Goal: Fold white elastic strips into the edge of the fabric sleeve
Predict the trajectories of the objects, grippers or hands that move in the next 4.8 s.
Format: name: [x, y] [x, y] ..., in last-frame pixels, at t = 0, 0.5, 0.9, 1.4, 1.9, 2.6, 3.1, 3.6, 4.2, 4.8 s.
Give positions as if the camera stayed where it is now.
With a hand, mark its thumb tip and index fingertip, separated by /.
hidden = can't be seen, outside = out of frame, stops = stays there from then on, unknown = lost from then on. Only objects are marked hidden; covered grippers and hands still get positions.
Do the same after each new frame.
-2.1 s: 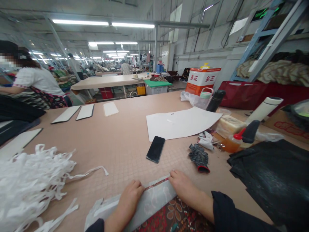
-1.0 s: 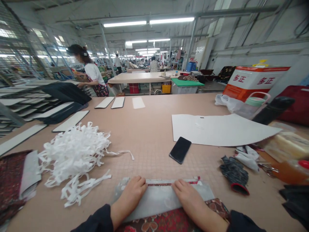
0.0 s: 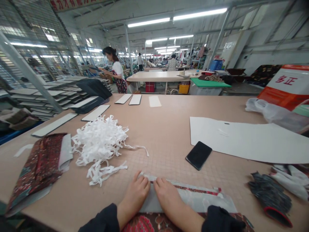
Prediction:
red patterned fabric sleeve with grey edge: [176, 214] [170, 212] [167, 213] [166, 212] [170, 212] [166, 211] [164, 210] stops
left hand: [148, 186]/[149, 185] [135, 187]/[140, 184] [137, 189]/[141, 185] [137, 189]/[141, 185] [136, 189]/[141, 186] [137, 181]/[137, 180] [137, 180]/[135, 173] [135, 182]/[136, 181] [135, 187]/[140, 180] [135, 187]/[140, 182]
right hand: [160, 190]/[156, 189] [146, 184]/[143, 185] [144, 184]/[142, 186] [142, 186]/[140, 187] [176, 198]/[170, 194] [157, 189]/[153, 187] [144, 177]/[138, 176] [141, 177]/[137, 180] [141, 174]/[138, 176] [141, 172]/[138, 173]

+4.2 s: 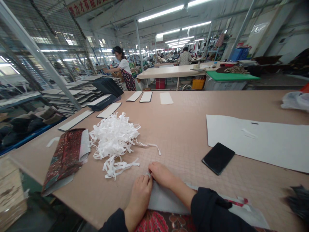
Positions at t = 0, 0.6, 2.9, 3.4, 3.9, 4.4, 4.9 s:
red patterned fabric sleeve with grey edge: [176, 213] [176, 212] [195, 215] [174, 205] [186, 210] stops
white elastic strip: [149, 145] [149, 145] [149, 145] [145, 144] [168, 172] [174, 175] [175, 173]
left hand: [147, 184]/[152, 177] [147, 184]/[152, 180] [158, 183]/[159, 183] [152, 172]/[155, 163] [133, 149]/[137, 146] [170, 168]/[172, 170] [153, 163]/[151, 163]
right hand: [153, 172]/[150, 173] [153, 169]/[150, 170] [253, 216]/[238, 207] [159, 153]/[157, 152] [206, 176]/[206, 180] [184, 178]/[177, 181] [205, 182]/[199, 182]

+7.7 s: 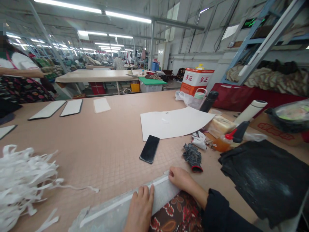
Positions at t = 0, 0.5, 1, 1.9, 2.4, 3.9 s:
red patterned fabric sleeve with grey edge: [157, 208] [153, 214] [140, 220] [159, 211] [165, 210] [166, 208]
right hand: [172, 176]/[171, 177] [162, 189]/[157, 191] [175, 182]/[170, 183] [172, 177]/[168, 169] [171, 174]/[169, 174] [170, 173]/[168, 172]

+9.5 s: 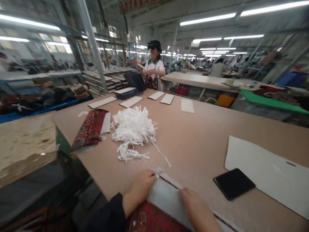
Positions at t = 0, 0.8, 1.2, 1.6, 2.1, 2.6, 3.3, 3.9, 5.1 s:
red patterned fabric sleeve with grey edge: [164, 209] [182, 226] [185, 223] [180, 220] [178, 219] [179, 220] [177, 220] [179, 221] [196, 230]
white elastic strip: [176, 188] [201, 202] [194, 194] hidden hidden hidden hidden hidden hidden
left hand: [157, 183]/[161, 182] [157, 182]/[162, 179] [156, 180]/[162, 177] [158, 178]/[161, 176] [157, 177]/[160, 174] [157, 173]/[158, 172] [157, 178]/[162, 173] [157, 177]/[161, 175] outside
right hand: [176, 192]/[173, 188] [167, 187]/[164, 181] [211, 212]/[203, 210] [180, 186]/[178, 184] [173, 182]/[170, 182] [166, 173]/[160, 168] [162, 169]/[159, 170] [163, 173]/[160, 174] outside

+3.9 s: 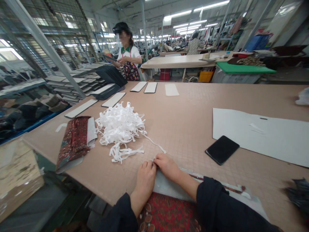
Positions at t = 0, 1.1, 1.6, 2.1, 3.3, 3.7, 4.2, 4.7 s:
red patterned fabric sleeve with grey edge: [179, 200] [194, 203] [191, 201] [192, 203] [186, 196] stops
white elastic strip: [155, 143] [155, 143] [155, 143] [155, 143] [163, 150] [179, 143] [244, 171] [209, 167]
left hand: [152, 169]/[156, 165] [170, 221]/[166, 222] [181, 178]/[185, 173] [161, 170]/[161, 172] [143, 138]/[149, 135] [139, 133]/[143, 129] [164, 142]/[166, 139] [186, 159]/[185, 166]
right hand: [157, 162]/[155, 164] [227, 221]/[222, 218] [198, 179]/[195, 180] [236, 194]/[230, 187] [183, 163]/[186, 166] [237, 155]/[239, 156] [221, 156]/[221, 153] [193, 161]/[190, 161]

